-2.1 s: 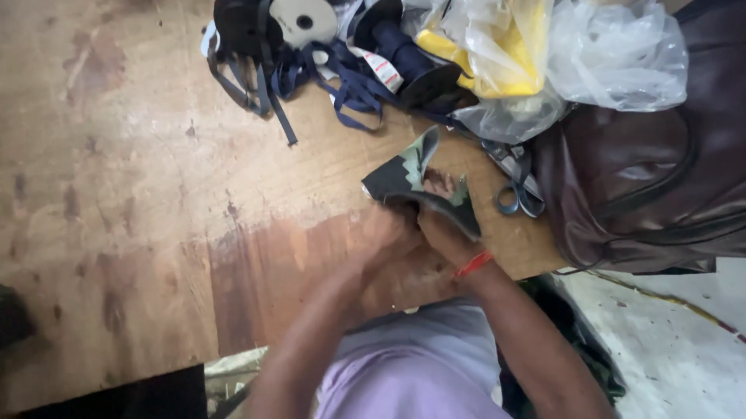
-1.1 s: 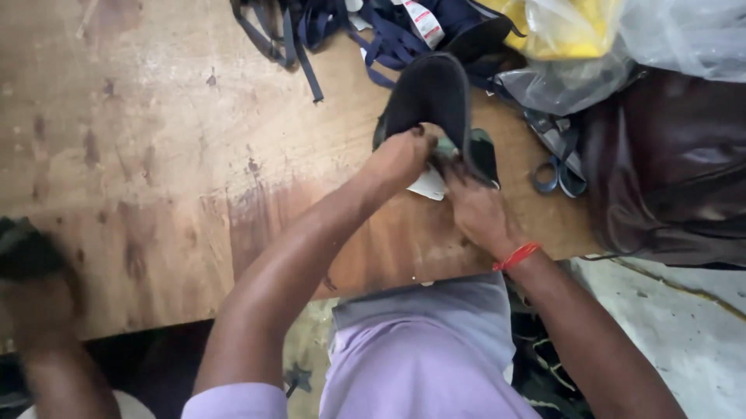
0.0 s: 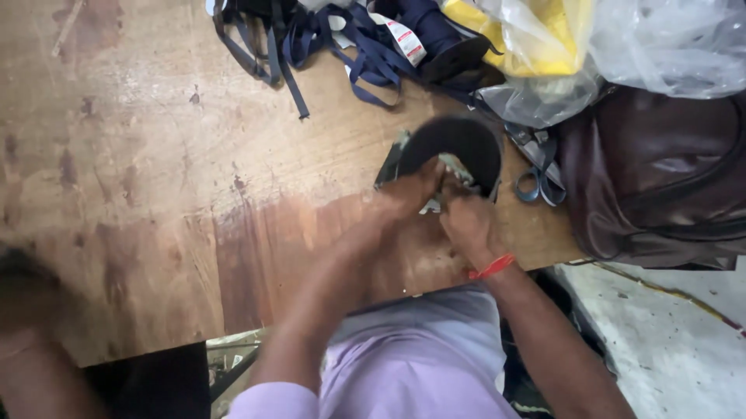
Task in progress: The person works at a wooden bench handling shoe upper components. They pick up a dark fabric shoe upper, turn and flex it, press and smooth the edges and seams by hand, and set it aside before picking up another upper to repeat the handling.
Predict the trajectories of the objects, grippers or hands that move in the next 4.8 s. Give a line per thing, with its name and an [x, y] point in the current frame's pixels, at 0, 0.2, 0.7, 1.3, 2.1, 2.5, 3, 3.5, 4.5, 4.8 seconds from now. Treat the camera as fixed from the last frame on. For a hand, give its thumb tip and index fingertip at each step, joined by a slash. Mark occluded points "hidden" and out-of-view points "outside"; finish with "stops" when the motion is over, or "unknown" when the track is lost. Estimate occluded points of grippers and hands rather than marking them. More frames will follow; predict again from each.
black and green shoe upper: [443, 154] [426, 163] [435, 169] [447, 181] [451, 162] [451, 157] [424, 131] [397, 143] [412, 163] [398, 150]
left hand: [439, 171]/[440, 153] [423, 186]/[431, 173] [418, 204]/[432, 181] [410, 223]/[429, 193] [427, 233]/[412, 237] [410, 222]/[408, 220] [415, 158]/[415, 152] [401, 172]/[405, 150] [423, 156]/[422, 140] [415, 146]/[415, 150]
right hand: [445, 203]/[446, 180] [442, 203]/[438, 175] [448, 193]/[447, 180] [462, 221]/[457, 189] [448, 202]/[441, 182] [472, 174]/[476, 175] [416, 199]/[417, 170] [435, 168]/[430, 149] [445, 170]/[437, 151] [436, 175]/[438, 171]

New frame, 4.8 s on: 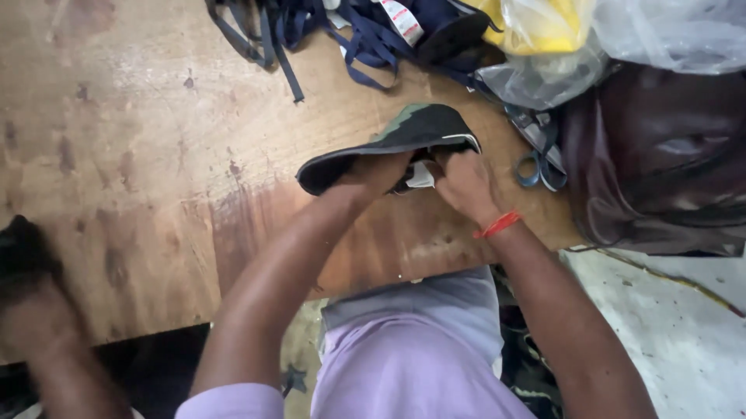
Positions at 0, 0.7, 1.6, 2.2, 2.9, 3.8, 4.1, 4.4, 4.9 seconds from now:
black and green shoe upper: [396, 143] [405, 173] [404, 151] [427, 159] [389, 163] [464, 161] stops
left hand: [414, 139]/[414, 144] [407, 186]/[413, 154] [407, 190]/[409, 150] [418, 224]/[418, 202] [437, 224]/[437, 171] [419, 187]/[426, 154] [412, 167]/[423, 151] [410, 165]/[410, 161] [420, 172]/[424, 156]
right hand: [434, 168]/[437, 165] [425, 219]/[432, 193] [397, 207]/[416, 160] [421, 179]/[419, 162] [444, 138]/[435, 123] [454, 180]/[439, 154] [431, 176]/[435, 143] [425, 155]/[430, 136] [435, 161]/[436, 141]

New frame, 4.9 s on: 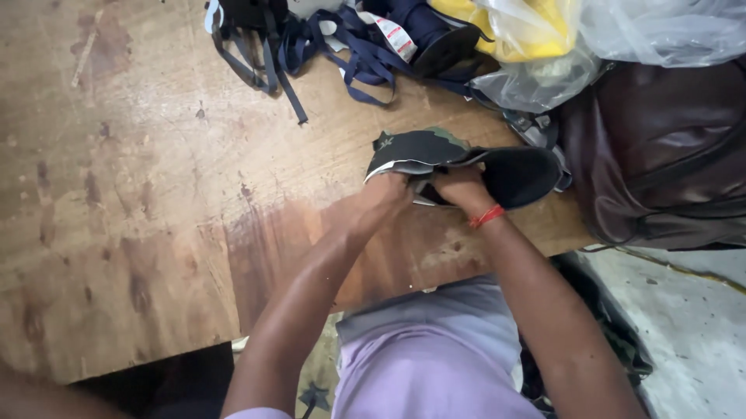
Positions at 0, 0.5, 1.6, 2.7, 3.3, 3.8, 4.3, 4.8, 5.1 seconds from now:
black and green shoe upper: [457, 161] [455, 150] [455, 178] [454, 193] [479, 160] [409, 143] [409, 174] [408, 166] [464, 167]
left hand: [415, 179]/[418, 163] [415, 171]/[418, 158] [427, 234]/[407, 230] [441, 276]/[427, 247] [453, 267]/[447, 259] [387, 180]/[382, 175] [394, 204]/[379, 192] [386, 205]/[393, 196] [421, 252]/[397, 188]
right hand: [432, 167]/[432, 147] [428, 163]/[434, 163] [451, 208]/[438, 180] [435, 224]/[408, 202] [411, 166]/[414, 177] [430, 191]/[416, 151] [389, 242]/[404, 186] [420, 238]/[413, 199] [457, 222]/[456, 223]

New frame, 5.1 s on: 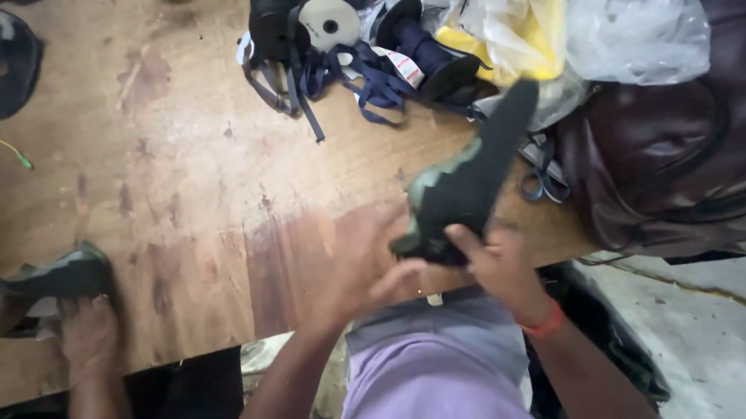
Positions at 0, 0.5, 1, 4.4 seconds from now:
left hand: [422, 263]/[399, 203] [448, 292]/[466, 275] [406, 152]/[412, 151] [467, 183]/[471, 183]
right hand: [457, 238]/[457, 239] [699, 300]/[686, 282] [432, 178]/[433, 146] unknown

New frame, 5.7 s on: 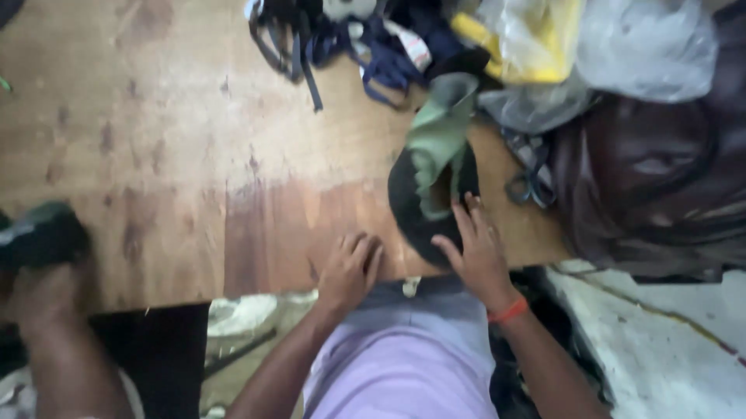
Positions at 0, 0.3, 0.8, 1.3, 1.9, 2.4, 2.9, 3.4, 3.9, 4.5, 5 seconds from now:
black and green shoe upper: [435, 175] [428, 176] [425, 174] [425, 174] [425, 174] [425, 174] [425, 174] [425, 174] [425, 174] [429, 174] [418, 214]
left hand: [378, 254]/[376, 244] [334, 241]/[327, 228] [311, 242]/[303, 228] [314, 245]/[307, 232] [313, 246]/[308, 235] [365, 293]/[366, 280] [372, 261]/[358, 263] [374, 262]/[356, 263] [378, 270]/[366, 271] [434, 250]/[428, 235] [441, 247]/[421, 237]
right hand: [436, 241]/[456, 201] [433, 235]/[448, 202] [432, 232]/[442, 205] [438, 235]/[446, 209] [437, 239]/[446, 214] [443, 233]/[451, 208] [431, 227]/[441, 203] [435, 229]/[445, 204] [445, 230]/[454, 209] [465, 225]/[476, 211] [466, 224]/[481, 190]

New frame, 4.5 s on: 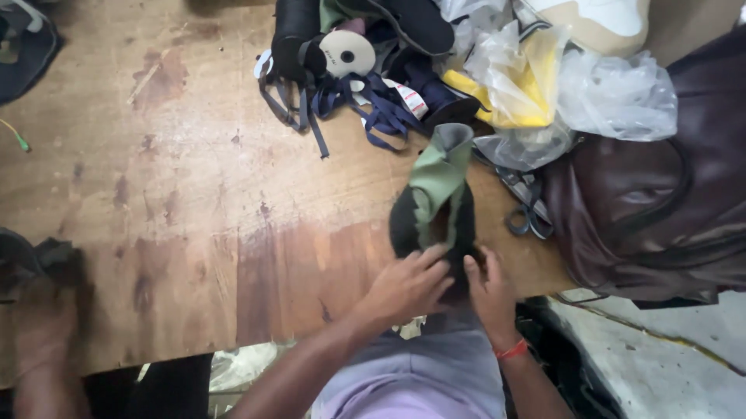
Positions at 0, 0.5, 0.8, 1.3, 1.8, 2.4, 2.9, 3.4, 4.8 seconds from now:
black and green shoe upper: [434, 215] [428, 251] [435, 279] [441, 303] [440, 304] [428, 265] [398, 209] [375, 211] [412, 202]
left hand: [445, 282]/[439, 269] [452, 279]/[433, 271] [427, 259]/[417, 234] [387, 218]/[388, 202] [411, 205]/[415, 178] [365, 163]/[373, 163] [402, 248]/[399, 239] [378, 221]/[383, 209] [390, 240]/[393, 229]
right hand: [471, 260]/[480, 247] [472, 258]/[482, 225] [465, 262]/[462, 228] [473, 272]/[457, 246] [472, 268]/[461, 239] [473, 234]/[455, 207] [441, 224]/[441, 217] [413, 220]/[412, 217] [409, 229]/[414, 216]

